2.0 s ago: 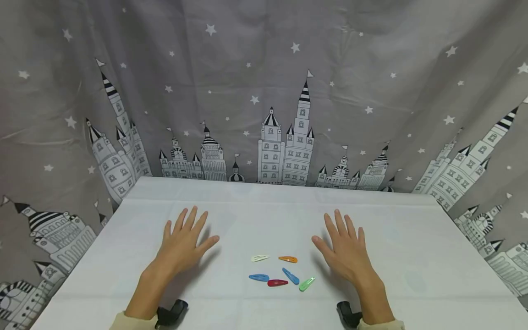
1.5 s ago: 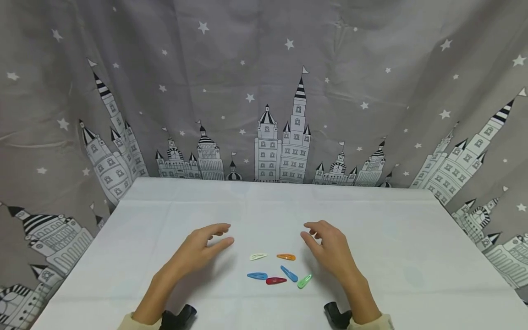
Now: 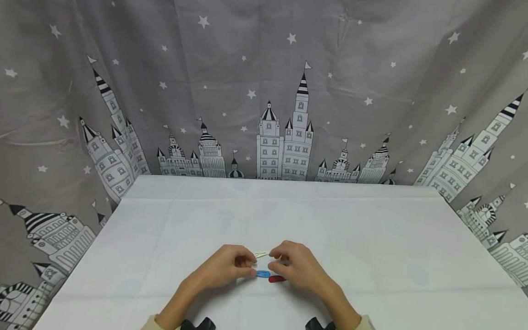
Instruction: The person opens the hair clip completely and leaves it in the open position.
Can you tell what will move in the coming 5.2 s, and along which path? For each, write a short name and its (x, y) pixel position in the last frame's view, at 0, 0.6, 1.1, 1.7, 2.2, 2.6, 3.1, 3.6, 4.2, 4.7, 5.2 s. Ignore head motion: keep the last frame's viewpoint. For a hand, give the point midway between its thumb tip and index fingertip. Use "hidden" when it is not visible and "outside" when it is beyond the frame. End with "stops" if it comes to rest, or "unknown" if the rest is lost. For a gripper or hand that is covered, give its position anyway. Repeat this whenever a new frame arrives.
blue snap hair clip: (262, 274) (262, 274) (260, 273) (260, 273) (261, 271) (262, 270) (262, 264) (262, 259) stops
left hand: (247, 268) (247, 270) (246, 273) (245, 274) (247, 271) (247, 272) (248, 266) (249, 259) stops
right hand: (260, 261) (254, 269) (255, 272) (256, 274) (256, 273) (256, 270) (257, 265) (256, 259) stops

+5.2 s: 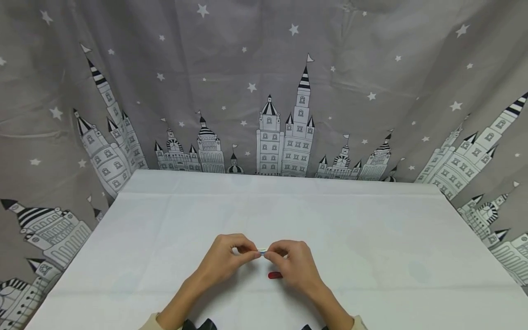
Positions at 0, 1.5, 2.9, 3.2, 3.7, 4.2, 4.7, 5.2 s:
blue snap hair clip: (262, 254) (263, 250) (262, 251) (262, 250) (261, 255) (258, 255) (255, 257) (241, 256)
left hand: (250, 254) (251, 252) (250, 250) (250, 250) (248, 256) (245, 255) (242, 256) (230, 256)
right hand: (257, 255) (258, 253) (258, 252) (258, 252) (258, 254) (255, 257) (250, 260) (236, 258)

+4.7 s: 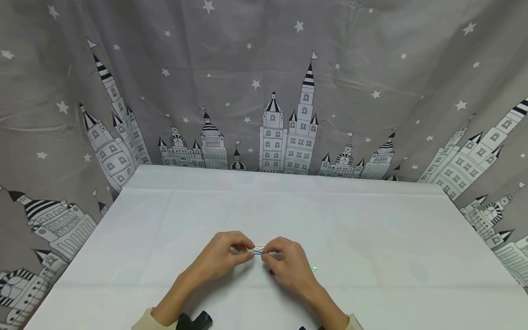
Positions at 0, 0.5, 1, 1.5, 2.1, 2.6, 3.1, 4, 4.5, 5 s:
blue snap hair clip: (257, 253) (243, 251) (237, 249) (237, 249) (236, 252) (236, 252) (238, 253) (238, 253) hidden hidden
left hand: (244, 252) (232, 251) (226, 249) (225, 249) (224, 252) (224, 251) (223, 252) (232, 247) (242, 245) (248, 244)
right hand: (252, 256) (238, 254) (234, 251) (234, 252) (233, 253) (234, 252) (232, 248) (238, 245) (256, 241) (262, 239)

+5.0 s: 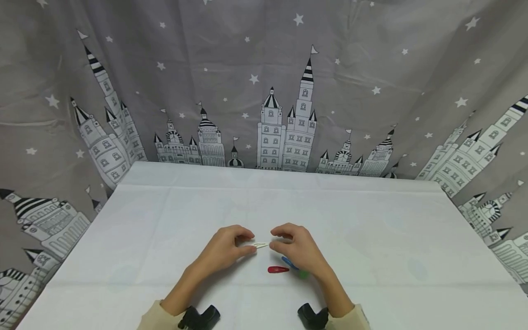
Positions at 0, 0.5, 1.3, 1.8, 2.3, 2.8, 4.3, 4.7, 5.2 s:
right hand: (260, 237) (257, 238) (256, 244) (257, 246) (257, 248) (256, 246) (254, 240) stops

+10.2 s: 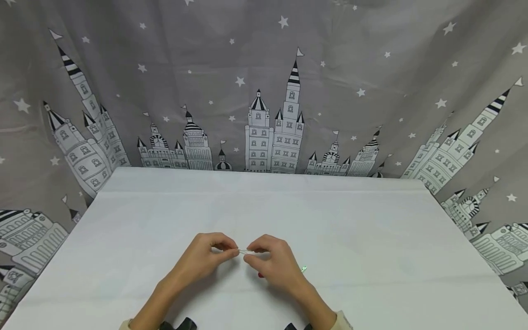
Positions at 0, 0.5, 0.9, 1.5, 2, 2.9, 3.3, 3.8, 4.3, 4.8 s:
cream snap hair clip: (244, 251) (231, 262) (226, 274) (221, 275) stops
left hand: (230, 251) (215, 263) (211, 274) (205, 276) (204, 274) (202, 274) (202, 273) (202, 274) (203, 275) (204, 270)
right hand: (237, 253) (224, 264) (219, 277) (214, 276) (214, 275) (213, 275) (214, 273) (214, 274) (213, 275) (217, 273)

